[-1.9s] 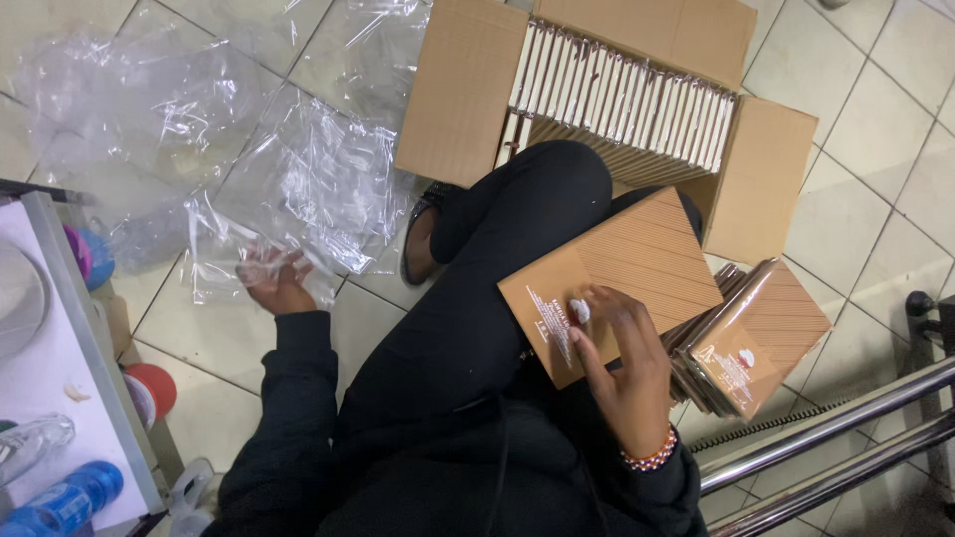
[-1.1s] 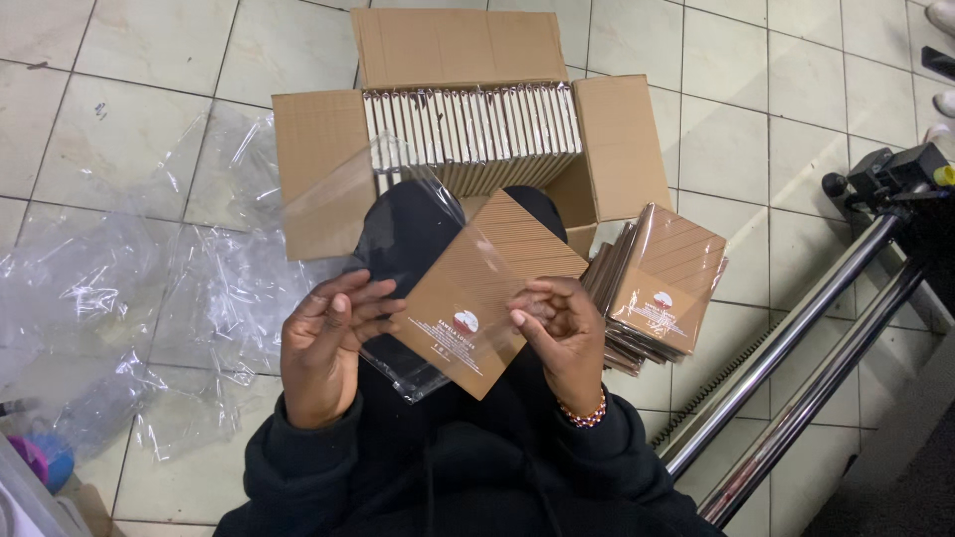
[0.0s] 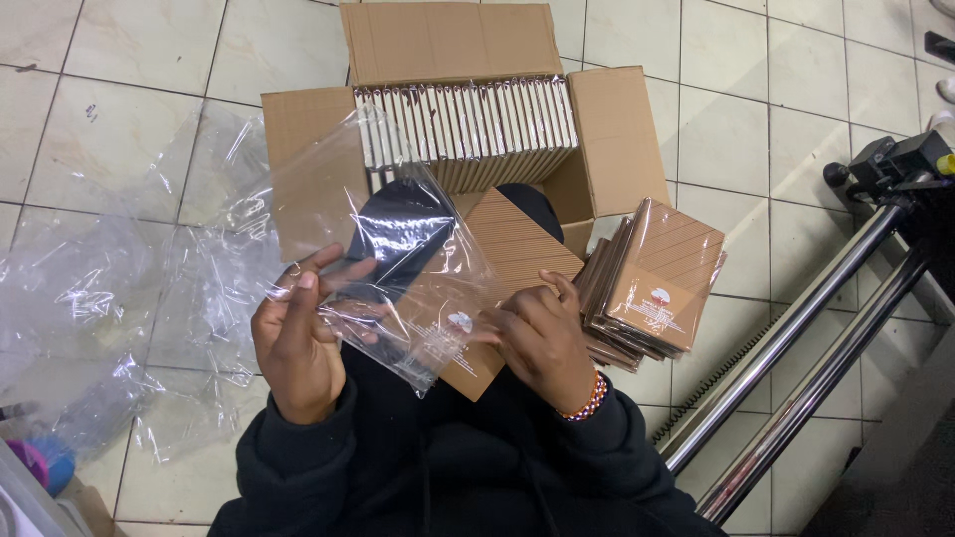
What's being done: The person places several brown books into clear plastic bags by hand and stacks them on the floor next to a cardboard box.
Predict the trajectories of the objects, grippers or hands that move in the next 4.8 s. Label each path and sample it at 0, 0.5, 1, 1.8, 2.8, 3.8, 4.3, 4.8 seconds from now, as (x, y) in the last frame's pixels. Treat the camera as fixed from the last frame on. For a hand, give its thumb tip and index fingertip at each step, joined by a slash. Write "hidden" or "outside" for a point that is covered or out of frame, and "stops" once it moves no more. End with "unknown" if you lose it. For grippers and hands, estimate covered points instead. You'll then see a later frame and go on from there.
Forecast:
brown book with white logo: (486, 292) (486, 292) (486, 292) (486, 292) (486, 292) (552, 332) (512, 298) (497, 281)
clear plastic bag: (385, 251) (425, 253) (424, 262) (442, 240) (415, 222) (402, 218) (393, 235) (413, 213)
left hand: (299, 280)/(325, 252) (359, 280)/(367, 228) (321, 285)/(329, 281) (373, 276)/(236, 249) (447, 288)/(448, 271) (413, 293)/(425, 274) (406, 321)/(417, 284) (398, 299)/(403, 296)
right hand: (483, 333)/(487, 317) (533, 327)/(528, 328) (552, 301)/(510, 306) (556, 280)/(562, 273) (469, 293)/(498, 247) (626, 317)/(623, 274) (589, 296)/(590, 261) (573, 305)/(579, 284)

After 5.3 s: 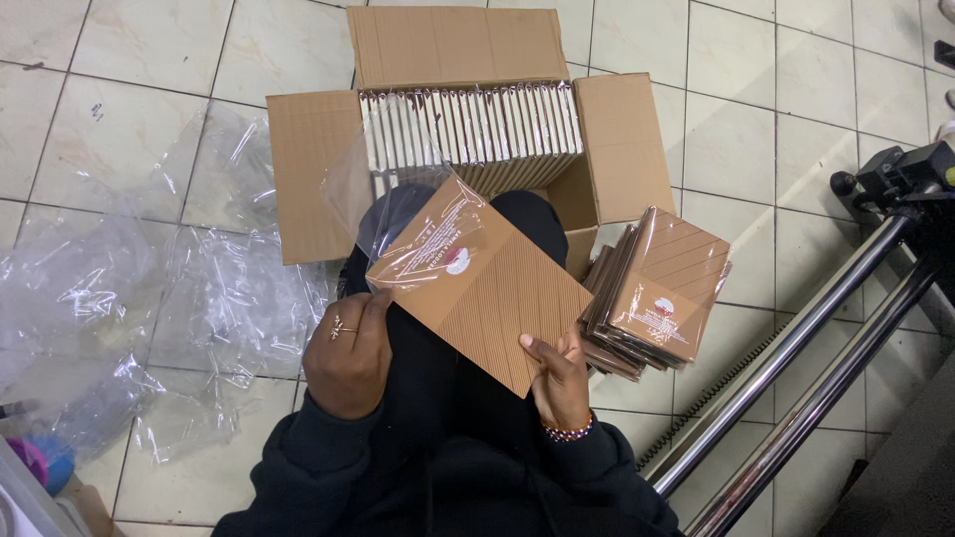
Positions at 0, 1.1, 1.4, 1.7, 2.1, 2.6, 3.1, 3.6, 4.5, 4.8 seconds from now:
brown book with white logo: (479, 283) (476, 290) (479, 286) (507, 290) (467, 330) (483, 335) (496, 284) (487, 308) stops
clear plastic bag: (406, 201) (438, 151) (440, 147) (483, 146) (377, 137) (385, 143) (432, 143) (436, 188) (462, 190) (463, 188)
left hand: (383, 292)/(386, 296) (396, 277)/(406, 264) (386, 285)/(408, 269) (419, 252)/(421, 231) (428, 253)/(417, 215) (429, 270)/(418, 236) (423, 259)/(431, 254) (393, 248)/(395, 249) (400, 253)/(381, 237) (399, 247)/(393, 234)
right hand: (531, 340)/(555, 301) (499, 360)/(540, 319) (504, 363)/(551, 320) (504, 375)/(524, 351) (517, 436)/(510, 422) (582, 429)/(563, 410) (542, 348)/(568, 322) (511, 369)/(519, 325) (498, 392)/(500, 366) (499, 364)/(517, 329)

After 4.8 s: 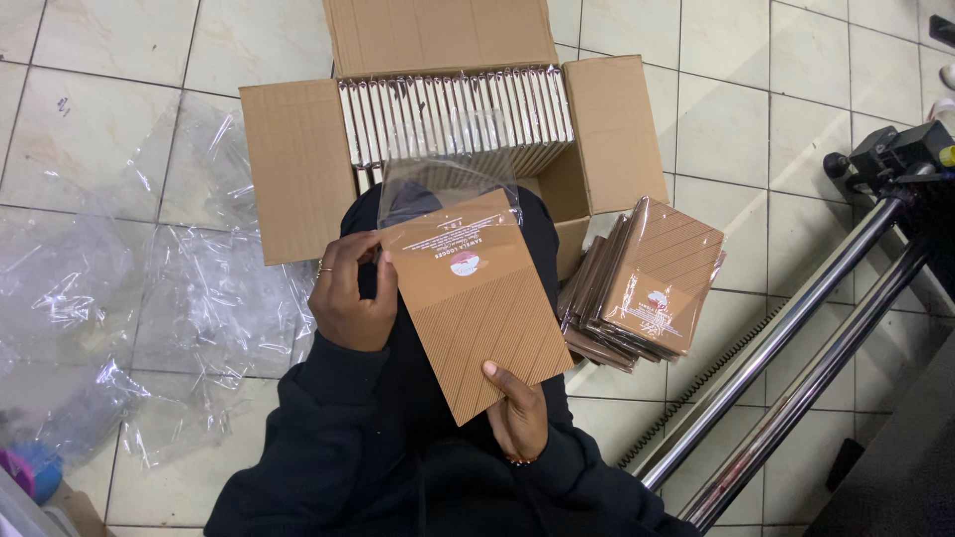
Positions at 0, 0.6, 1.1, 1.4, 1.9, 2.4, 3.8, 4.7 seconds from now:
clear plastic bag: (448, 188) (454, 182) (446, 165) (444, 161) (451, 174) (453, 177) (465, 134) (418, 188)
left hand: (383, 252)/(376, 238) (381, 239)/(371, 224) (386, 257)/(399, 250) (388, 268)/(397, 261) (391, 236)/(398, 228) (439, 256)/(447, 248) (448, 255)/(452, 246) (422, 322)/(406, 290)
right hand: (491, 366)/(509, 328) (492, 363)/(497, 336) (499, 361)/(491, 337) (498, 364)/(503, 327) (493, 369)/(501, 352) (495, 365)/(512, 335) (479, 385)/(476, 368) (500, 390)/(469, 369)

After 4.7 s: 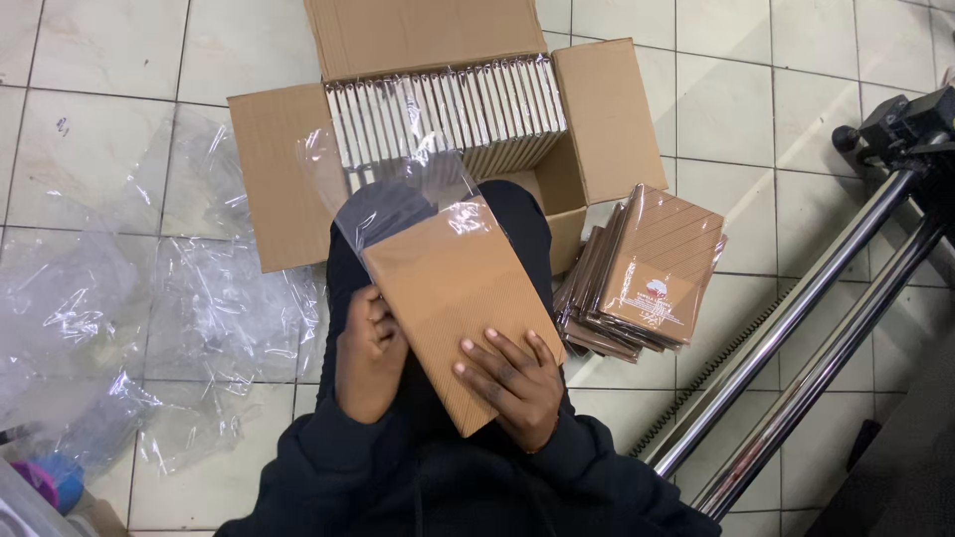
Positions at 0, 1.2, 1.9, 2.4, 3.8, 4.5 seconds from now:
brown book with white logo: (463, 310) (472, 279) (423, 263) (402, 279) (472, 210) (470, 226)
clear plastic bag: (400, 186) (315, 150) (362, 195) (373, 247) (469, 225) (470, 236)
left hand: (411, 321)/(394, 289) (433, 288)/(403, 258) (455, 298)/(463, 282) (438, 302)/(449, 288) (461, 356)/(449, 359) (443, 326)/(439, 283)
right hand: (488, 385)/(457, 365) (492, 340)/(512, 304) (472, 333)/(479, 283) (455, 354)/(454, 326) (472, 309)/(459, 286) (511, 318)/(514, 310)

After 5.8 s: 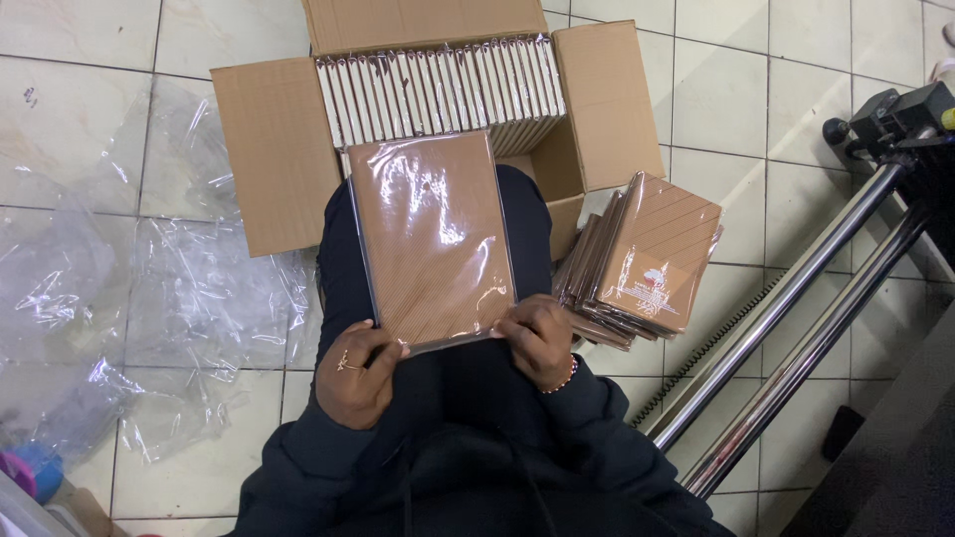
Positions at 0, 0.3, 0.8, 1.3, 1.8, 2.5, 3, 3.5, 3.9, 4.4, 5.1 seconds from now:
brown book with white logo: (431, 242) (431, 235) (423, 226) (418, 221) (419, 228) (412, 228) (442, 285) (479, 282) (470, 248) (660, 242) (683, 252)
clear plastic bag: (431, 242) (431, 235) (423, 226) (418, 221) (419, 228) (412, 228) (442, 285) (479, 282) (470, 248) (660, 242) (683, 252)
left hand: (403, 347)/(402, 347) (392, 333)/(391, 339) (388, 322)/(386, 331) (381, 312)/(378, 334) (365, 312)/(367, 330) (374, 306)/(329, 285) (388, 394)/(274, 344) (437, 300)/(428, 283) (442, 255)/(447, 250) (542, 339)/(548, 317) (668, 208)/(620, 201)
right hand: (505, 327)/(497, 327) (495, 325)/(503, 314) (503, 292)/(525, 305) (492, 278)/(516, 287) (395, 399)/(394, 328) (440, 350)/(443, 295) (526, 335)/(512, 319) (602, 254)/(587, 186) (550, 267)/(524, 261) (715, 271)/(693, 269) (751, 252)/(751, 259)

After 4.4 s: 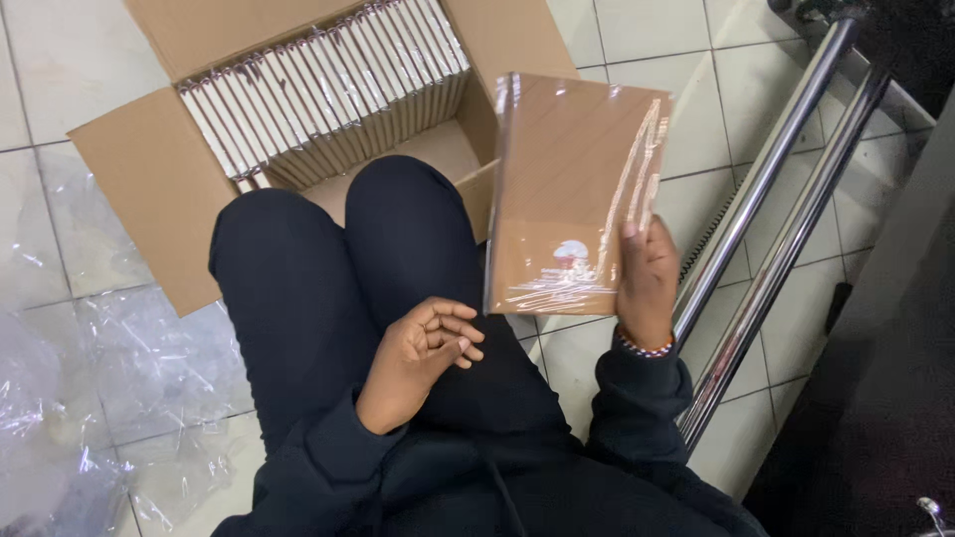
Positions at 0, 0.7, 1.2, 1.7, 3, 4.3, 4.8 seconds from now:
brown book with white logo: (575, 197) (614, 192) (619, 197) (624, 193) (604, 213) stops
clear plastic bag: (575, 197) (614, 192) (619, 197) (624, 193) (604, 213) stops
left hand: (469, 339)/(472, 313) (581, 153)/(535, 155) (595, 177)/(567, 168) (597, 138)/(555, 155) (233, 397)/(204, 370) (190, 484)/(193, 499) unknown
right hand: (634, 216)/(613, 219) (681, 176)/(691, 178) (655, 183)/(639, 175) (616, 187)/(658, 155) (427, 288)/(431, 243) (338, 356)/(319, 326) (332, 363)/(318, 328)

